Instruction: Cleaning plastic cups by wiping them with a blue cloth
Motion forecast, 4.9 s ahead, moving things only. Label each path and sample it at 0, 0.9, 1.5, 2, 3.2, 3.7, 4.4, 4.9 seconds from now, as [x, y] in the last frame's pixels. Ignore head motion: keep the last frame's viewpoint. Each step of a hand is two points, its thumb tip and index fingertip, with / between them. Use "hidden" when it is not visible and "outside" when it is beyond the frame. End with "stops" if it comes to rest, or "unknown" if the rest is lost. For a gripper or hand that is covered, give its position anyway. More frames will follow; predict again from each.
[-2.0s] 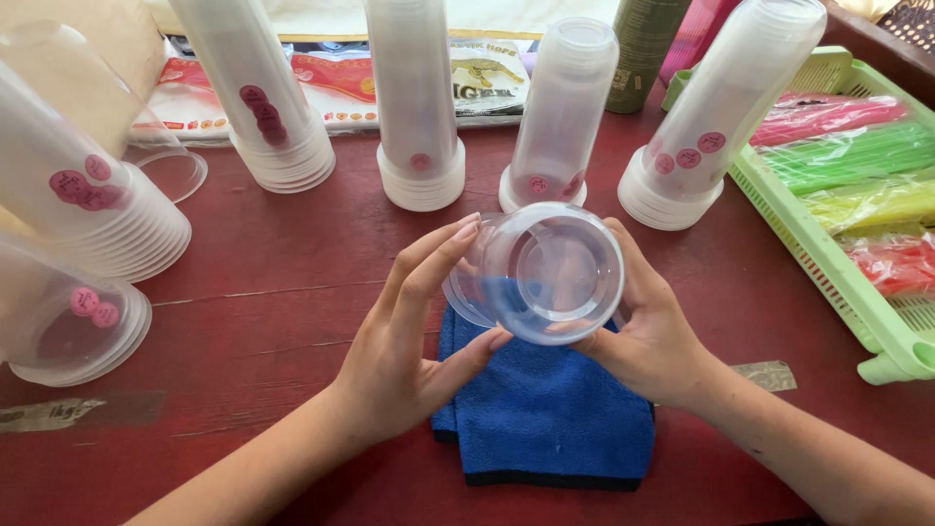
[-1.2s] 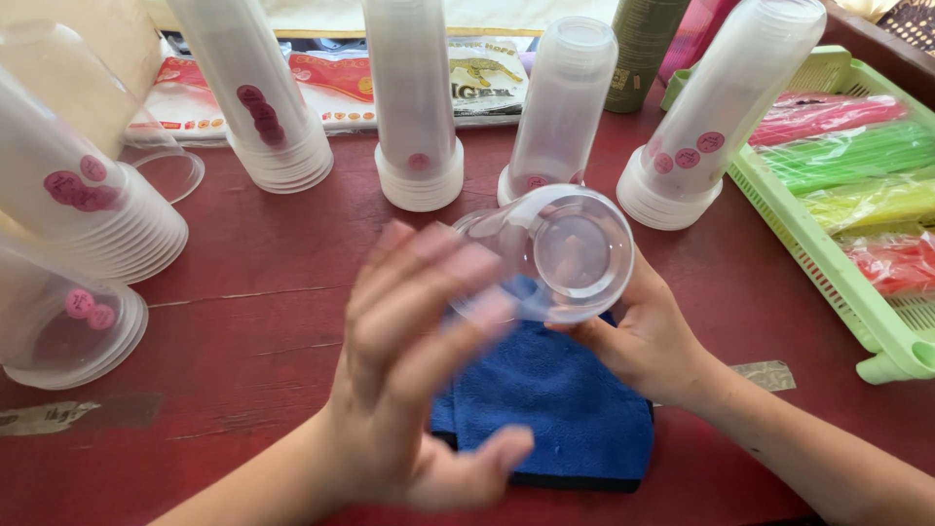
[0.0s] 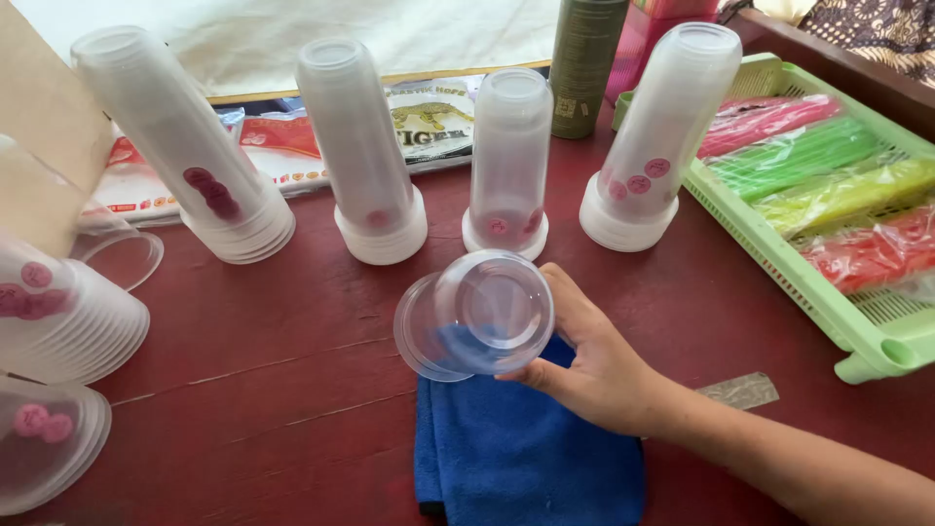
clear plastic cup with pink sticker: [475, 316] [476, 317] [478, 320] [477, 319] [440, 288] stops
left hand: outside [441, 383]/[395, 318] [441, 383]/[404, 320] [439, 383]/[403, 322] [396, 355]/[404, 301] [418, 364]/[401, 317] [420, 366]/[404, 321] [423, 366]/[403, 296]
right hand: [500, 365]/[487, 282] [505, 371]/[499, 339] [504, 371]/[495, 305] [508, 369]/[501, 323] [514, 335]/[492, 255] [493, 359]/[490, 257] stops

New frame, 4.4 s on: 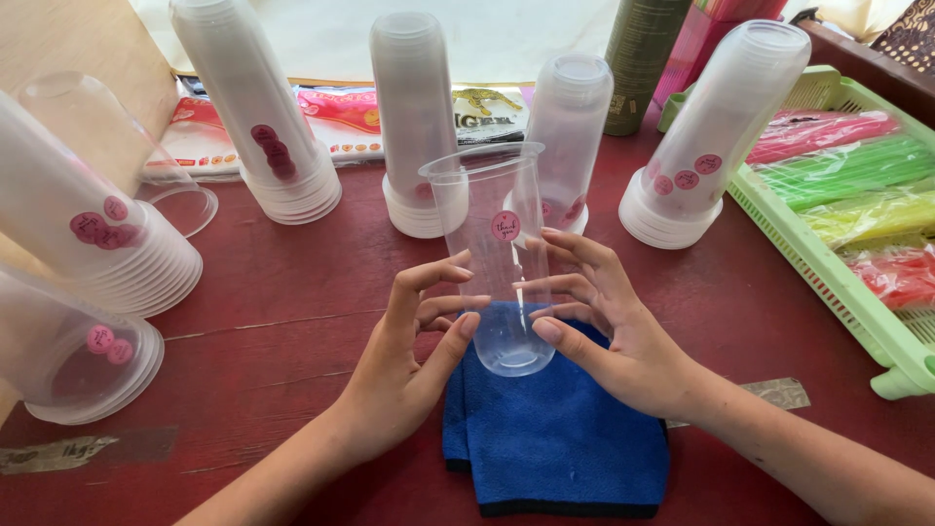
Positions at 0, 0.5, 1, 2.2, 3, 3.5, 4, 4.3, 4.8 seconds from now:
left hand: [472, 324]/[462, 280] [474, 325]/[463, 257] [476, 325]/[464, 250] [476, 326]/[465, 251] [476, 327]/[464, 251] [476, 328]/[462, 252] [462, 317]/[456, 251] [477, 331]/[478, 262] [478, 331]/[481, 264]
right hand: [541, 328]/[548, 232] [540, 328]/[546, 233] [540, 326]/[544, 234] [540, 328]/[544, 235] [539, 326]/[542, 234] [540, 328]/[542, 234] [564, 294]/[529, 242] stops

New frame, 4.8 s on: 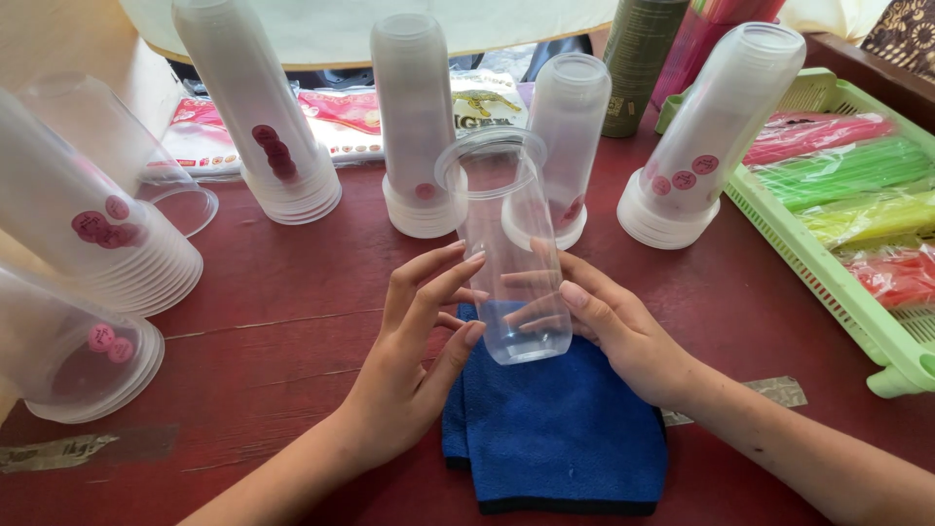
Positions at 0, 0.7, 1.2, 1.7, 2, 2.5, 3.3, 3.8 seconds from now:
clear plastic cup with pink sticker: [508, 248] [513, 282] [517, 298] [525, 332] [512, 328] [474, 206] [512, 240] [563, 215]
left hand: [477, 330]/[480, 264] [498, 354]/[461, 255] [504, 374]/[453, 266] [509, 395]/[447, 267] [509, 407]/[438, 269] [414, 300]/[298, 206] [386, 275]/[357, 203] [502, 365]/[439, 233]
right hand: [566, 288]/[524, 245] [538, 344]/[544, 258] [533, 356]/[555, 261] [528, 375]/[545, 252] [524, 390]/[537, 268] [565, 304]/[596, 239] [604, 284]/[679, 187] [581, 292]/[575, 246]

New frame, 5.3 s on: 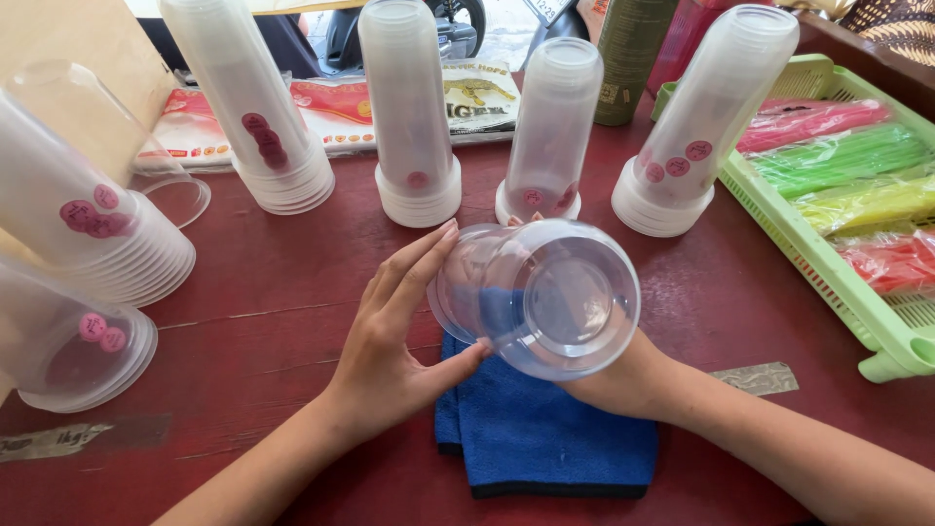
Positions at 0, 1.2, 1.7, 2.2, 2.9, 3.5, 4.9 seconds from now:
clear plastic cup with pink sticker: [535, 297] [413, 300] [414, 299] [505, 284] [544, 313] stops
left hand: [487, 342]/[451, 237] [488, 368]/[467, 267] [487, 365]/[458, 270] [492, 366]/[448, 266] [501, 381]/[405, 249] [501, 378]/[418, 249] [500, 374]/[419, 251]
right hand: [522, 343]/[517, 266] [513, 373]/[535, 265] [511, 373]/[532, 267] [506, 368]/[508, 272] [511, 373]/[483, 306] [513, 373]/[489, 299] [511, 373]/[491, 293]

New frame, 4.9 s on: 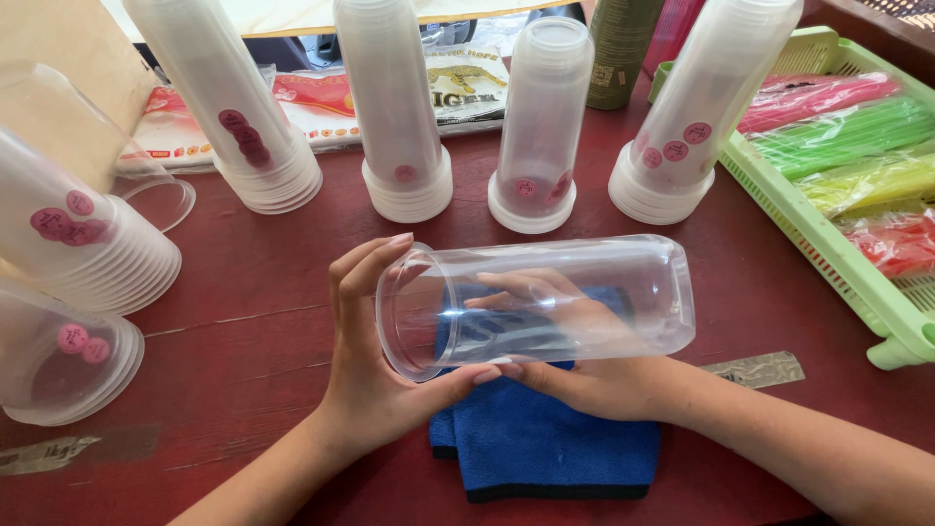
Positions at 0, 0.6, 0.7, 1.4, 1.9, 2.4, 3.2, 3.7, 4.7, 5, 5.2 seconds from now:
clear plastic cup with pink sticker: [532, 302] [534, 274] [534, 250] [467, 218] [463, 213] [448, 234] [466, 255] [466, 255] [446, 240] [452, 231] [459, 241]
left hand: [491, 370]/[400, 246] [441, 359]/[407, 243] [408, 343]/[413, 245] [441, 338]/[424, 240] [432, 333]/[424, 241] [408, 325]/[376, 216] [381, 304]/[421, 221] [381, 303]/[419, 221] [387, 317]/[388, 217] [470, 359]/[385, 233] [484, 372]/[404, 243]
right hand: [503, 368]/[481, 286] [515, 348]/[487, 288] [523, 333]/[493, 278] [555, 294]/[505, 266] [561, 295]/[499, 264] [558, 298]/[497, 258] [566, 306]/[506, 269] [564, 305]/[510, 251] [571, 295]/[509, 253] [566, 294]/[500, 250] [553, 299]/[495, 258]

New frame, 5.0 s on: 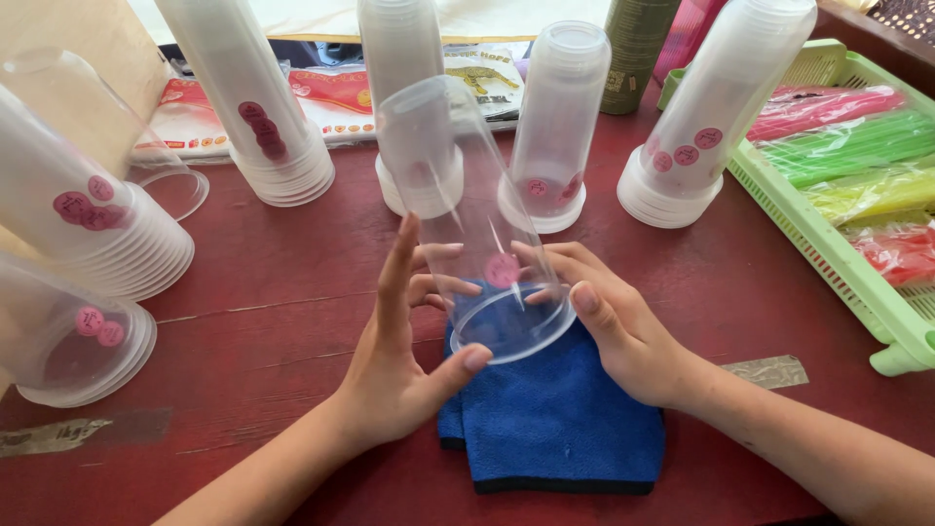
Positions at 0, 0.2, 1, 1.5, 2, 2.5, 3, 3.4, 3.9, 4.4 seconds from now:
clear plastic cup with pink sticker: [470, 224] [477, 234] [485, 267] [320, 156] outside outside outside [143, 3] [176, 61] [198, 78]
left hand: [484, 350]/[406, 224] [497, 364]/[424, 234] [317, 175]/[184, 126] [294, 163]/[175, 122] [287, 165]/[222, 122] [296, 149]/[226, 138] [295, 147]/[221, 134] [283, 150]/[181, 135] [280, 162]/[170, 140] [284, 171]/[180, 141]
right hand: [582, 288]/[514, 245] [568, 292]/[509, 253] [518, 355]/[498, 266] [378, 242]/[384, 106] outside outside outside [184, 74]/outside [195, 112]/[204, 0] [221, 131]/[230, 30]

